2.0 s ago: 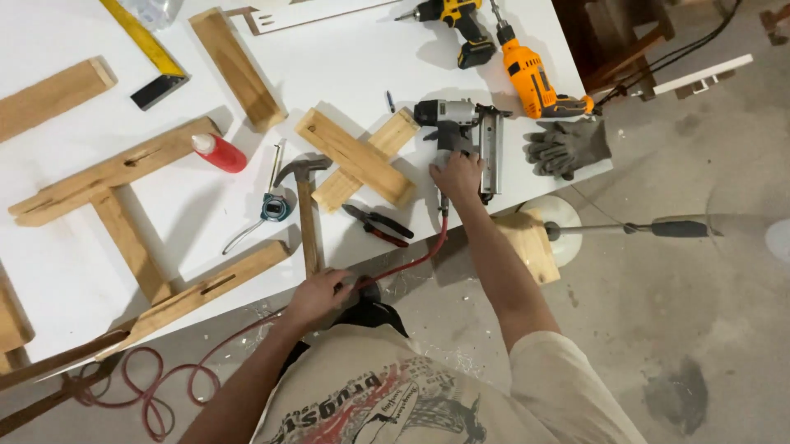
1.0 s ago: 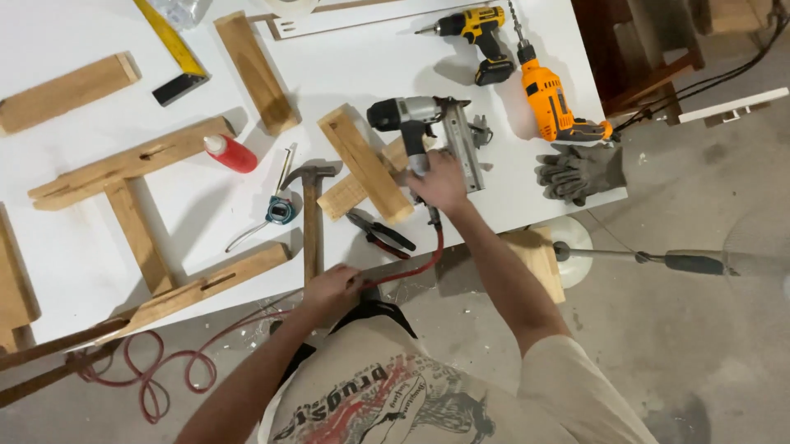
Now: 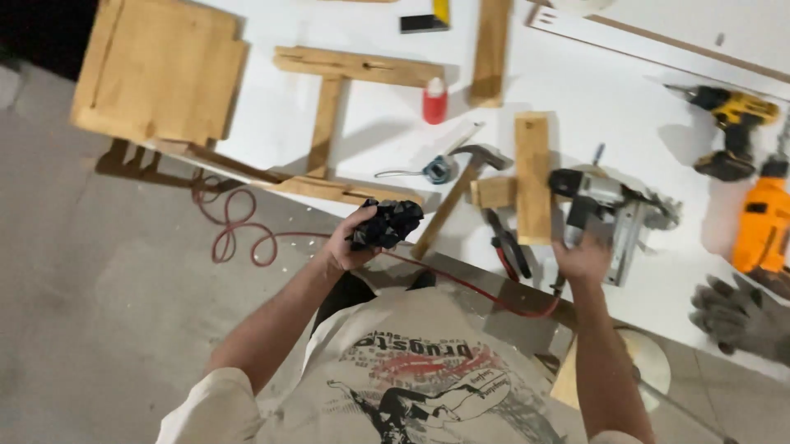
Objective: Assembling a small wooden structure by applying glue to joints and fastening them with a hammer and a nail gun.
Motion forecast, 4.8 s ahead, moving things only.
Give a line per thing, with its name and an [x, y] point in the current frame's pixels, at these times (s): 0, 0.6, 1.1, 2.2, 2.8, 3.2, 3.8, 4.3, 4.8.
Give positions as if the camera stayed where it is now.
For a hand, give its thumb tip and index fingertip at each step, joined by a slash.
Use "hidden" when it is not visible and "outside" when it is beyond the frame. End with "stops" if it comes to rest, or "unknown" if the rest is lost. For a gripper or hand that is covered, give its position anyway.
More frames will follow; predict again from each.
gray pneumatic nail gun: [599, 212] [582, 221] stops
black cloth rag: [388, 223] [326, 229] [305, 211] [268, 171] [310, 171] [300, 228] [264, 245] [265, 226] [284, 215]
left hand: [381, 247]/[378, 203] [305, 230]/[317, 212] [297, 223]/[296, 213] [151, 84]/[153, 63] [160, 92]/[159, 70] [167, 148]/[170, 136] [226, 228]/[231, 223] [248, 230]/[252, 215] [148, 154]/[151, 141]
right hand: [558, 236]/[580, 237] [350, 213]/[358, 212] [302, 196]/[300, 192] [274, 181]/[278, 181] [298, 172]/[302, 169] [297, 213]/[293, 217] [289, 252]/[286, 235] [254, 219]/[274, 210] [263, 207]/[255, 199]

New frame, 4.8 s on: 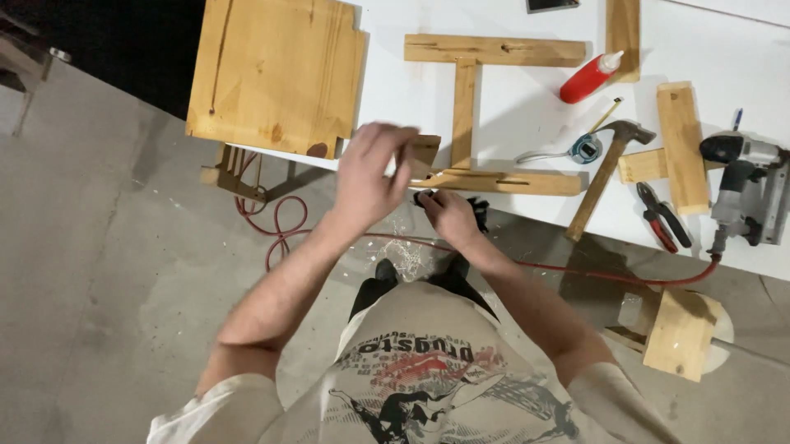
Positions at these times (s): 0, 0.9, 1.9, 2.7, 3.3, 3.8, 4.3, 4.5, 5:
black cloth rag: [452, 207] [473, 202] [453, 212] [452, 183] [436, 189] [407, 188] [450, 190] [456, 163] [428, 156]
left hand: [411, 148]/[420, 133] [454, 117]/[462, 103] [441, 206]/[439, 200] [436, 149]/[442, 138] [434, 96]/[433, 80] [437, 99]/[437, 86] [443, 105]/[441, 92] [440, 106]/[440, 90] [433, 108]/[434, 88]
right hand: [425, 202]/[419, 194] [430, 187]/[427, 190] [471, 213]/[466, 207] [450, 182]/[455, 168] [432, 189]/[434, 178] [404, 192]/[401, 187] [454, 190]/[457, 186] [452, 159]/[446, 151] [419, 166]/[418, 172]

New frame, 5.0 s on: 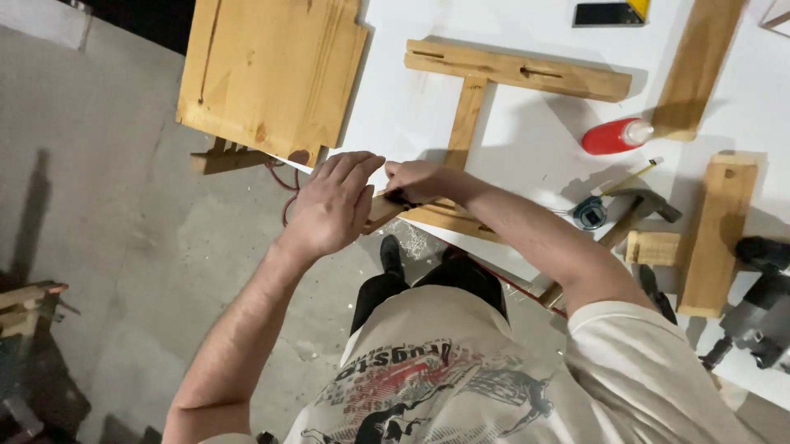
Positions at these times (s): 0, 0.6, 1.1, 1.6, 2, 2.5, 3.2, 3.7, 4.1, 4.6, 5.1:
black cloth rag: [399, 197] [409, 202] [413, 222] [437, 298] [462, 326] [786, 385] outside stops
left hand: [371, 187]/[380, 162] [373, 189]/[385, 160] [380, 189]/[394, 165] [358, 276]/[361, 270] [452, 342]/[455, 311] [517, 358]/[516, 316] [516, 353]/[507, 330] [548, 411]/[558, 362] [403, 282]/[407, 268] [341, 232]/[342, 232] [330, 210]/[333, 210]
right hand: [396, 198]/[395, 202] [412, 207]/[412, 206] [407, 232]/[409, 221] [447, 303]/[449, 289] [472, 336]/[489, 322] outside outside [577, 359]/[507, 350] [446, 311]/[434, 290] [672, 206]/[665, 197] [654, 102]/[704, 104]

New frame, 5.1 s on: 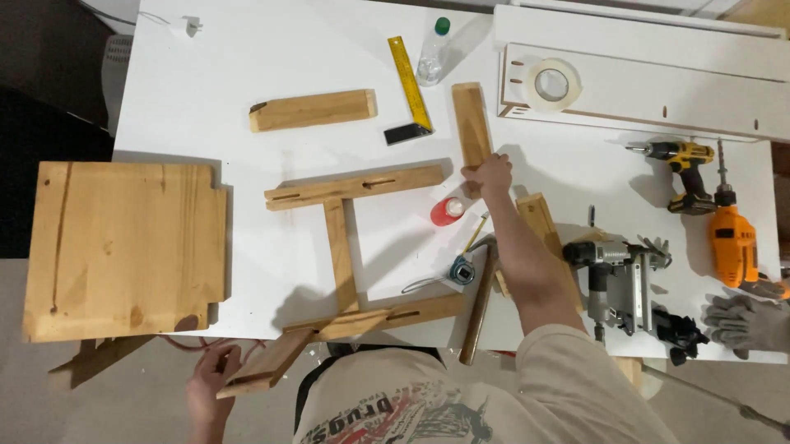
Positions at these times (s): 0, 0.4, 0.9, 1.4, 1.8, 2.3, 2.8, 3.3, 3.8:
long wooden slat: [473, 136] [487, 128] [338, 197] [287, 216] [283, 208] [275, 208] [279, 206] [300, 213] [302, 270]
left hand: [234, 354]/[238, 352] [231, 328]/[232, 325] [269, 257]/[274, 249] [290, 259]/[290, 231] [294, 270]/[279, 223] [300, 270]/[258, 206] [307, 267]/[255, 203] [319, 284]/[282, 211] [299, 264]/[300, 255]
right hand: [462, 170]/[493, 161] [508, 159]/[494, 170] [358, 252]/[346, 226] [318, 258]/[325, 238] [315, 251]/[312, 240] [306, 251]/[305, 239] [302, 239]/[281, 262] [290, 269]/[314, 226] [303, 287]/[313, 257]

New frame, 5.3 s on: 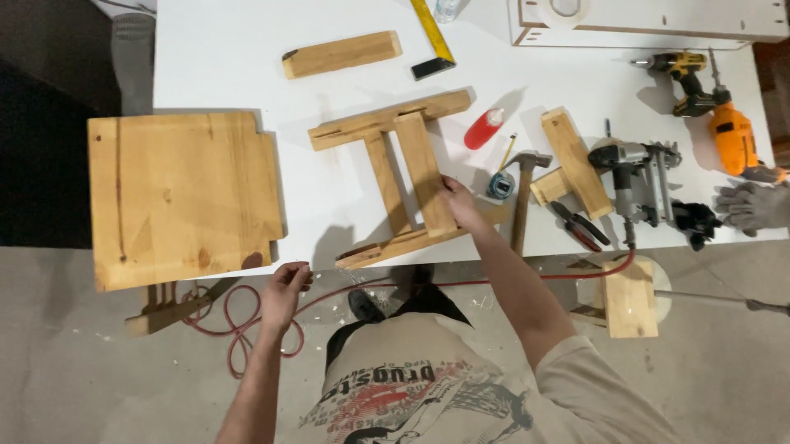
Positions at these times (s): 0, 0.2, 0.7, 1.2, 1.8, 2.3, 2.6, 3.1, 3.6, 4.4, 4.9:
gray pneumatic nail gun: [633, 174] [633, 174] [658, 168] [667, 170] [650, 168] [644, 165] [634, 170] [629, 178] stops
short wooden slat: [575, 163] [575, 163] [582, 142] [593, 106] [557, 100] stops
pale wooden slat: [552, 186] [552, 186] [552, 186] [572, 176] [581, 173] [597, 157] [560, 185] [499, 242] [458, 324] [430, 284] [460, 270]
left hand: [308, 267]/[307, 266] [320, 285]/[319, 285] [441, 282]/[435, 281] [559, 200]/[558, 176] [561, 199]/[556, 179] [591, 202]/[552, 183] [537, 197]/[555, 209] [459, 249]/[512, 254] [415, 317]/[454, 321] [448, 317]/[435, 299] [468, 313]/[452, 288]
right hand: [436, 186]/[437, 175] [445, 184]/[450, 170] [575, 186]/[595, 168] [587, 137]/[600, 134] [620, 182]/[635, 184] [614, 183]/[626, 180] [608, 192]/[624, 184] [562, 207]/[564, 197] [472, 296]/[462, 280] [440, 326]/[451, 284] [461, 292]/[461, 276]

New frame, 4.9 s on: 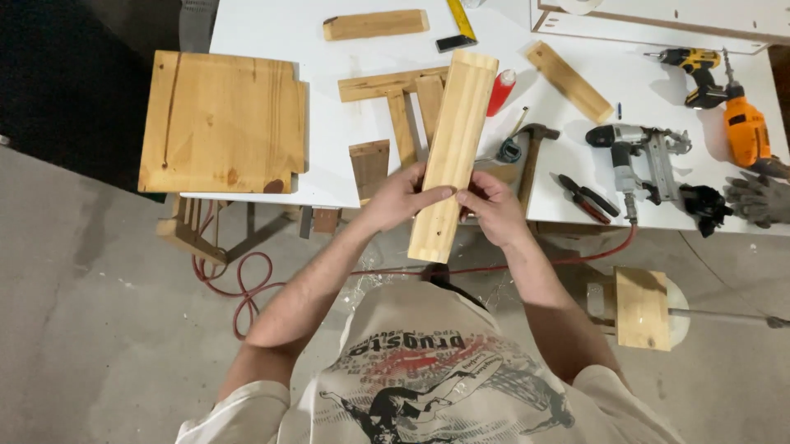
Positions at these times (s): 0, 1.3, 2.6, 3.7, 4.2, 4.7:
pale wooden slat: [453, 157] [267, 106] [330, 62] stops
red glue bottle: [501, 92] [521, 67] [402, 19] [397, 22] [398, 29] [393, 30]
left hand: [455, 188]/[445, 175] [277, 94]/[269, 105] [345, 66]/[347, 63] [350, 67]/[352, 65] stops
right hand: [455, 194]/[456, 181] [534, 55]/[523, 67] [389, 21]/outside [373, 32]/outside [380, 34]/[402, 10] [372, 38]/[394, 14]

